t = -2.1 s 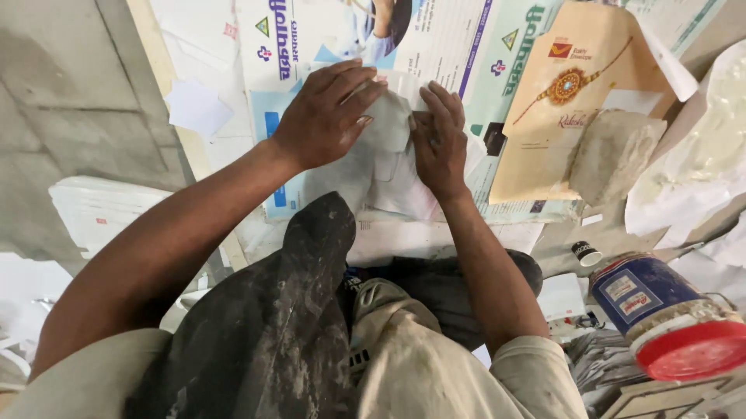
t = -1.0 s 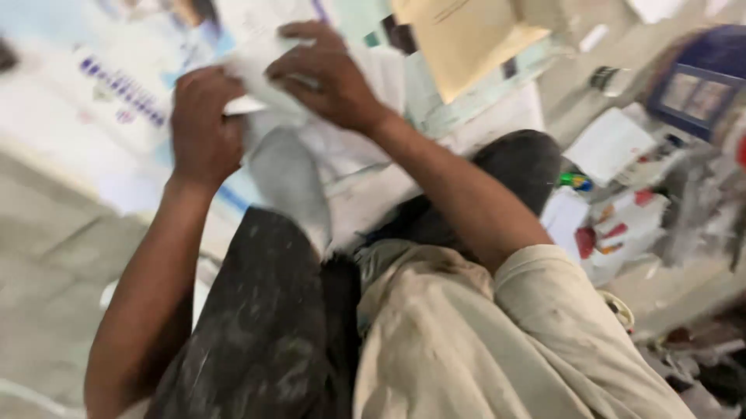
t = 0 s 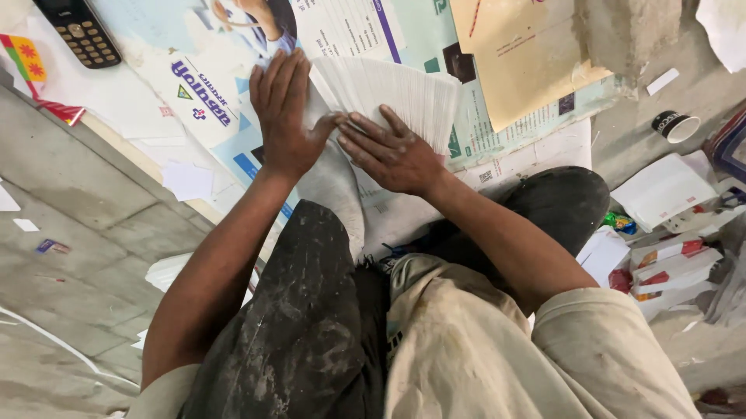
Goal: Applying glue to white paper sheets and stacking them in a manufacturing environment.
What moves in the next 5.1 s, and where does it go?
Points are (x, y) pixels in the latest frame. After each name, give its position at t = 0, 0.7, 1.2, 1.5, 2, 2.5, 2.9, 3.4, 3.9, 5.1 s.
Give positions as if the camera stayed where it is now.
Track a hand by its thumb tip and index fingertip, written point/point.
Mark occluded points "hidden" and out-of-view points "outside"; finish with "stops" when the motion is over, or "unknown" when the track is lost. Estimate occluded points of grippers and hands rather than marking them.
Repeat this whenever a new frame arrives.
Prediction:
stack of white envelope sheets with red printed flaps: (373, 111) (364, 111) (371, 98) (407, 106) (354, 95) (315, 71) (301, 88) (316, 66) (321, 60) (333, 88)
left hand: (335, 100)/(308, 62) (341, 132)/(303, 62) (364, 116)/(326, 41) (408, 96)/(403, 32) (333, 114)/(315, 68) (325, 105)/(290, 54) (313, 132)/(295, 88) (274, 117)/(272, 96) (316, 93)/(298, 38) outside
right hand: (356, 159)/(342, 136) (315, 117)/(310, 77) (384, 124)/(402, 80) (427, 156)/(449, 137) (361, 115)/(387, 70) (350, 88)/(365, 54) (348, 94)/(329, 54) (292, 100)/(263, 68) (373, 43)/outside (380, 72)/(391, 40)

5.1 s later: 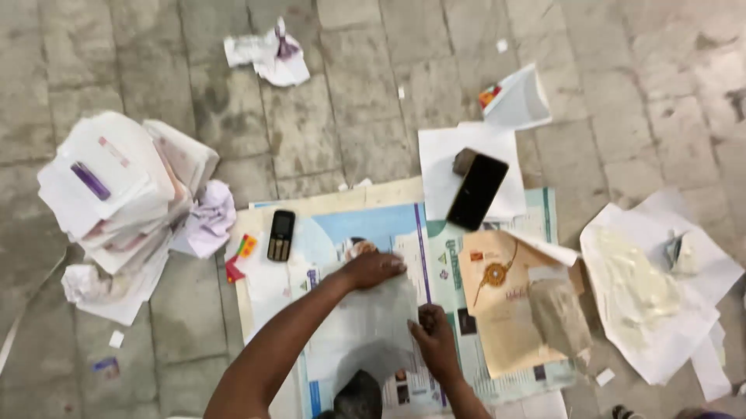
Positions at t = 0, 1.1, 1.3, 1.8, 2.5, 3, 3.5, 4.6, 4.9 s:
stack of white envelope sheets with red printed flaps: (379, 314) (376, 335) (377, 352) (377, 337) (396, 317) (383, 323) (366, 319) (364, 295) (371, 298)
left hand: (402, 269)/(400, 246) (371, 379)/(347, 311) (380, 393)/(346, 322) (397, 397)/(398, 344) (383, 343)/(381, 316) (358, 336)/(344, 272) (371, 319)/(360, 301) (357, 306)/(360, 285) (357, 304)/(361, 284)
right hand: (411, 314)/(420, 299) (416, 350)/(418, 318) (415, 339)/(416, 322) (409, 333)/(408, 333) (403, 334)/(409, 311) (384, 337)/(403, 287) (372, 346)/(404, 298) (375, 332)/(377, 302) (365, 286)/(373, 256)

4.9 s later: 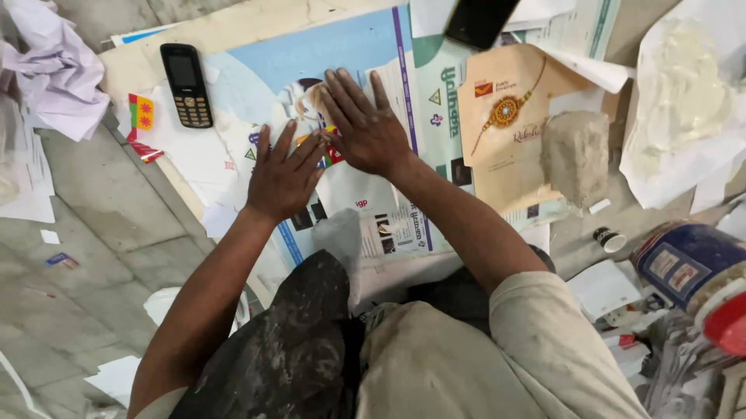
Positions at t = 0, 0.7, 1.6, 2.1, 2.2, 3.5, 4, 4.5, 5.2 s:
stack of white envelope sheets with red printed flaps: (340, 169) (333, 174) (380, 214) (323, 118) (325, 127) (342, 170) (327, 173) (345, 161) (323, 170)
left hand: (324, 178)/(325, 152) (316, 174)/(320, 154) (355, 228)/(356, 221) (311, 188)/(316, 173) (309, 187)/(311, 167) (297, 211)/(294, 167) (302, 206)/(290, 177) (306, 210)/(302, 183) (314, 222)/(310, 203)
right hand: (330, 155)/(335, 111) (332, 163)/(339, 122) (414, 223)/(391, 195) (329, 128)/(335, 104) (333, 139)/(345, 114) (303, 215)/(282, 200) (360, 146)/(357, 112) (343, 195)/(340, 170) (356, 153)/(348, 123)

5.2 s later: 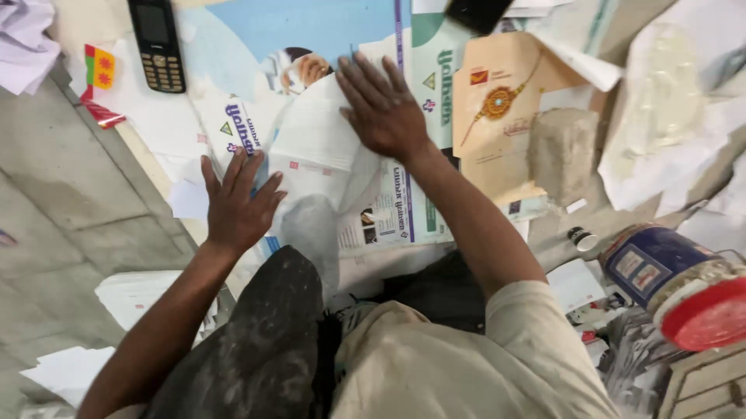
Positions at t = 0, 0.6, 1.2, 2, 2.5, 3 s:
stack of white envelope sheets with red printed flaps: (317, 151) (348, 161) (349, 134) (348, 146) (346, 188) (322, 149)
left hand: (303, 207)/(301, 187) (321, 184)/(334, 150) (321, 196)/(343, 183) (316, 197)/(295, 166) (300, 220)/(311, 170) (300, 199)/(265, 148)
right hand: (353, 135)/(347, 101) (366, 170)/(361, 151) (389, 184)/(387, 171) (350, 134)/(373, 99) (370, 213)/(387, 155) (344, 198)/(375, 139)

